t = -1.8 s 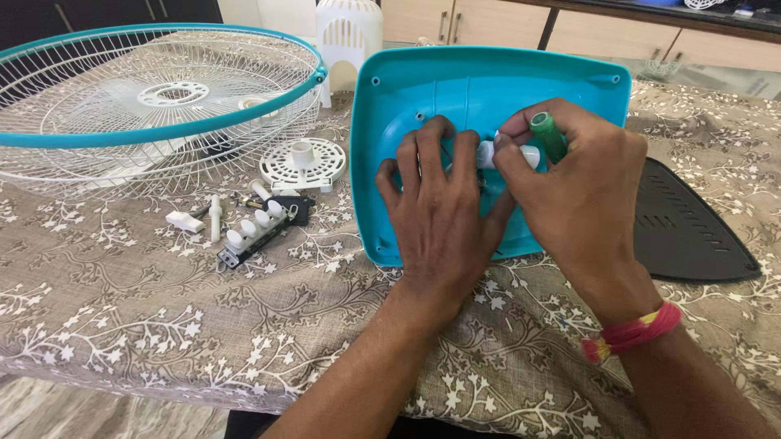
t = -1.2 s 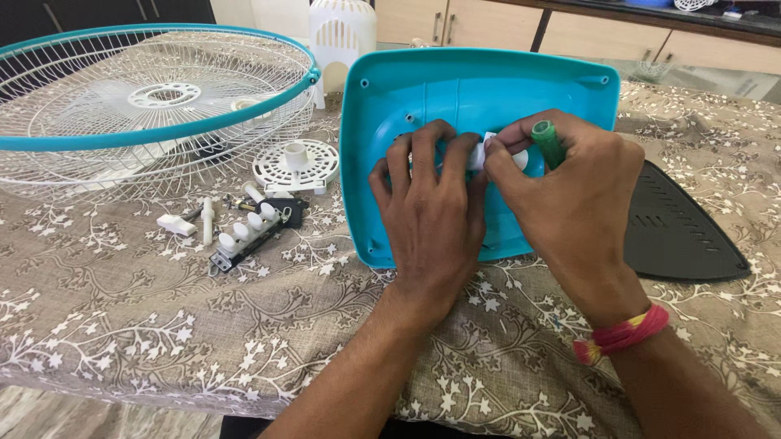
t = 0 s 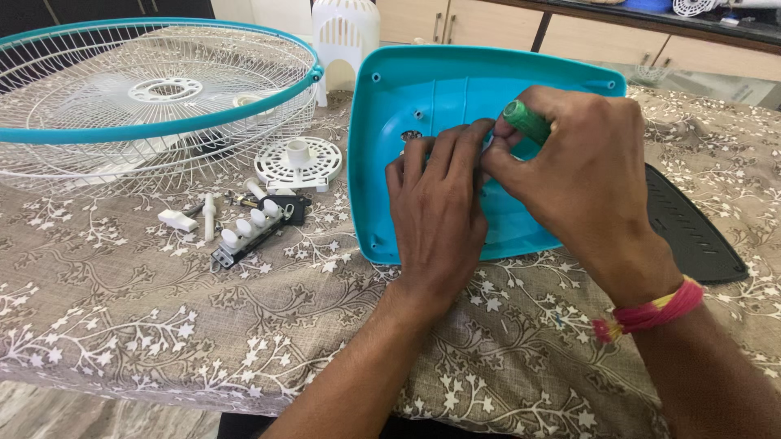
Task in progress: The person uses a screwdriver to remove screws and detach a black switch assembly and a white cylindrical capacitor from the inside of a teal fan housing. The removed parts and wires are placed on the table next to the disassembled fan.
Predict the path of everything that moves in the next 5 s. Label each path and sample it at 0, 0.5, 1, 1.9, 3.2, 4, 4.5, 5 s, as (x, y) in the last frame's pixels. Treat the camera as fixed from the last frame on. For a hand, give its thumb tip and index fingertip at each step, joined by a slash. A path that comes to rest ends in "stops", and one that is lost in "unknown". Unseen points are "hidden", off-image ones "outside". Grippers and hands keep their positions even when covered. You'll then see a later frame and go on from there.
green-handled screwdriver: (527, 123) (559, 126) (562, 133) (523, 131) (516, 121) (567, 125) (525, 121) (606, 141)
white cylindrical capacitor: (500, 157) (490, 157) (486, 161) (491, 161) (486, 162) (488, 161) (484, 160) (501, 166)
left hand: (436, 105)/(414, 65) (459, 102)/(431, 79) (438, 103)/(424, 69) (455, 111)/(432, 83) (439, 113)/(414, 91) (450, 117)/(423, 88) (446, 112)/(416, 92) (462, 119)/(445, 87)
right hand: (622, 27)/outside (591, 86)/(595, 48) (593, 91)/(596, 54) (629, 53)/(636, 5) (615, 41)/(623, 0) (579, 103)/(595, 70) (643, 33)/outside (585, 112)/(631, 80)

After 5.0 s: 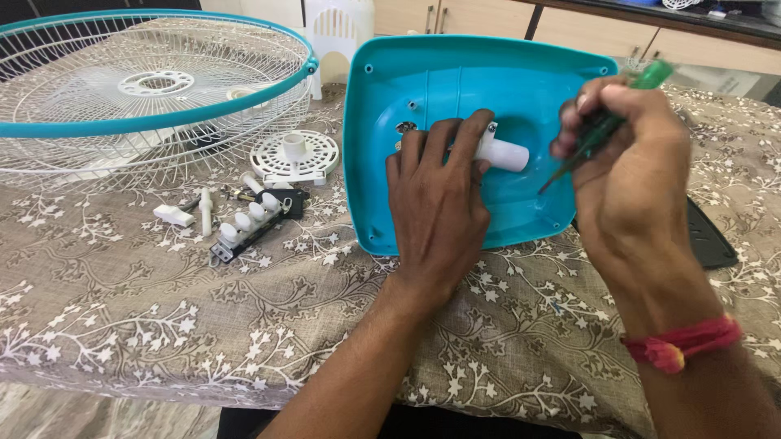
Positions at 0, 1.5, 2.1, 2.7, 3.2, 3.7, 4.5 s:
green-handled screwdriver: (604, 128) (578, 145) (572, 144) (561, 156) (540, 166) (569, 169) (522, 159)
left hand: (461, 108)/(446, 74) (444, 104)/(417, 67) (457, 93)/(432, 56) (433, 89)/(421, 57) (467, 102)/(443, 78) (465, 105)/(450, 69) (452, 91)/(434, 71)
right hand: (582, 100)/(629, 66) (629, 108)/(663, 79) (586, 124)/(627, 89) (576, 118)/(633, 82) (565, 142)/(623, 111) (595, 132)/(630, 90) (552, 121)/(589, 87)

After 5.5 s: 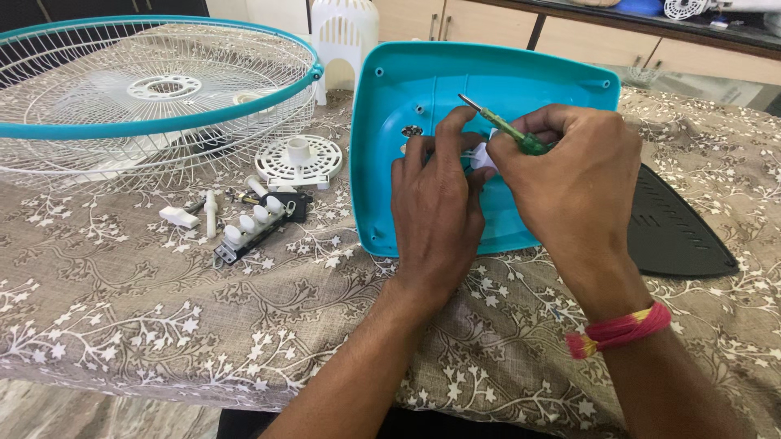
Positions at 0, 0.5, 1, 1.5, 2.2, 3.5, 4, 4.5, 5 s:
green-handled screwdriver: (522, 139) (525, 140) (523, 137) (530, 141) (533, 137) (544, 134) (578, 145) (654, 167) (611, 189)
white cylindrical capacitor: (487, 157) (486, 156) (483, 154) (487, 156) (487, 158) (497, 162) (516, 169) (555, 228) (545, 270)
left hand: (446, 107)/(441, 75) (458, 110)/(445, 70) (464, 99)/(440, 74) (457, 100)/(426, 75) (468, 102)/(434, 78) (479, 110)/(450, 86) (471, 106)/(443, 88) (554, 136)/(502, 96) (488, 182)/(486, 134)
right hand: (602, 82)/(610, 46) (598, 87)/(602, 47) (603, 70)/(590, 37) (594, 81)/(593, 44) (552, 88)/(583, 52) (589, 86)/(620, 51) (570, 120)/(621, 82) (637, 139)/(692, 121) (610, 158)/(655, 125)

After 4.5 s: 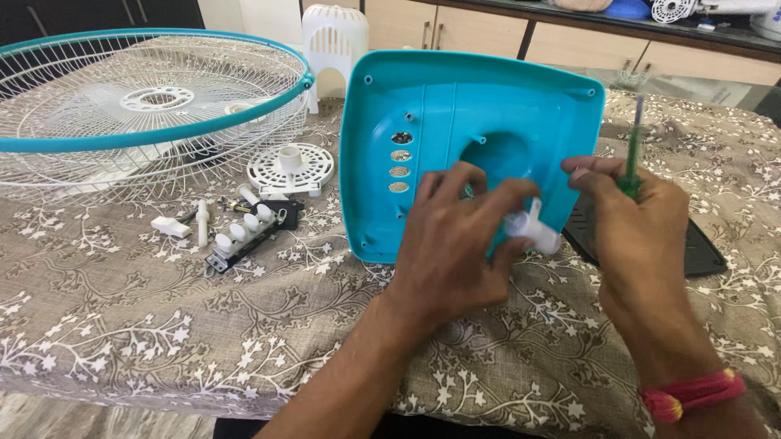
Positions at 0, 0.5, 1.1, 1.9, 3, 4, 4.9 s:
green-handled screwdriver: (631, 171) (590, 193) (511, 214) (519, 211) (553, 236) (573, 269) hidden
white cylindrical capacitor: (535, 232) (526, 273) (516, 275) (516, 275) (516, 275) (521, 272) (540, 263)
black switch assembly with white buttons: (243, 239) (243, 239) (243, 239) (258, 220) (269, 250) stops
left hand: (532, 142)/(476, 105) (469, 188)/(461, 142) (411, 185)/(405, 146) (269, 209)/(247, 173) (303, 218)/(296, 180) (367, 235)/(373, 196) (434, 201)/(424, 171)
right hand: (616, 144)/(663, 126) (590, 162)/(627, 131) (517, 179)/(540, 127) (501, 181)/(545, 137) (586, 204)/(615, 166) (560, 208)/(599, 159) (557, 180)/(608, 141)

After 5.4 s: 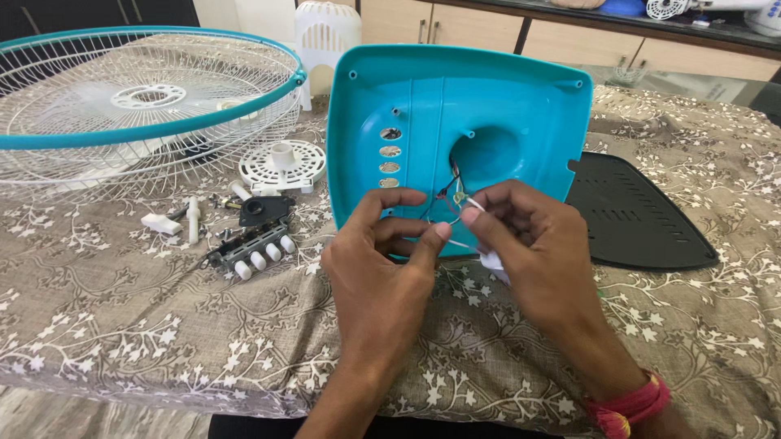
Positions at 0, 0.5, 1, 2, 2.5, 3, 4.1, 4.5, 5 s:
white cylindrical capacitor: (494, 262) (505, 277) (507, 285) hidden hidden hidden hidden hidden (467, 284)
bundle of colored wires: (455, 200) (451, 198) (450, 196) (443, 199) (440, 201) (438, 207) stops
left hand: (403, 177)/(387, 146) (383, 185)/(367, 147) (379, 179)/(369, 147) (370, 169)/(359, 141) (360, 164)/(360, 131) (348, 162)/(347, 137) (349, 146)/(354, 118) (367, 168)/(352, 138) (362, 164)/(338, 130)
right hand: (496, 171)/(535, 134) (510, 169)/(543, 138) (489, 182)/(522, 143) (545, 153)/(543, 116) (538, 161)/(533, 114) (500, 166)/(518, 120) (513, 163)/(518, 131) (515, 169)/(530, 138) (494, 183)/(505, 148)

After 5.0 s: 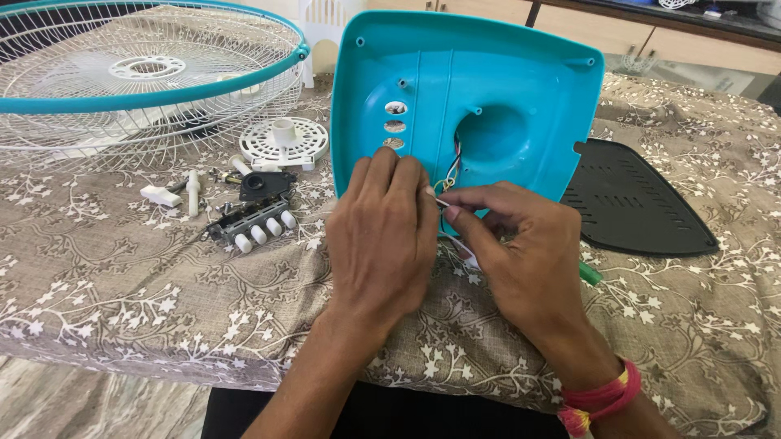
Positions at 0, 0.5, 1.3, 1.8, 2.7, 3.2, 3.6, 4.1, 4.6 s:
white cylindrical capacitor: (475, 261) (496, 259) hidden hidden (484, 263) (493, 256) (496, 250) (489, 260) (494, 261)
left hand: (371, 136)/(350, 97) (376, 144)/(360, 112) (334, 124)/(346, 87) (327, 128)/(344, 78) (381, 147)/(369, 124) (363, 160)/(355, 120) (350, 157)/(339, 126) (351, 169)/(344, 130) (320, 165)/(316, 125)
right hand: (506, 159)/(521, 119) (540, 161)/(553, 129) (535, 161)/(553, 124) (537, 154)/(539, 121) (531, 159)/(526, 123) (549, 142)/(549, 107) (508, 148)/(505, 107) (527, 125)/(533, 90) (515, 140)/(517, 98)

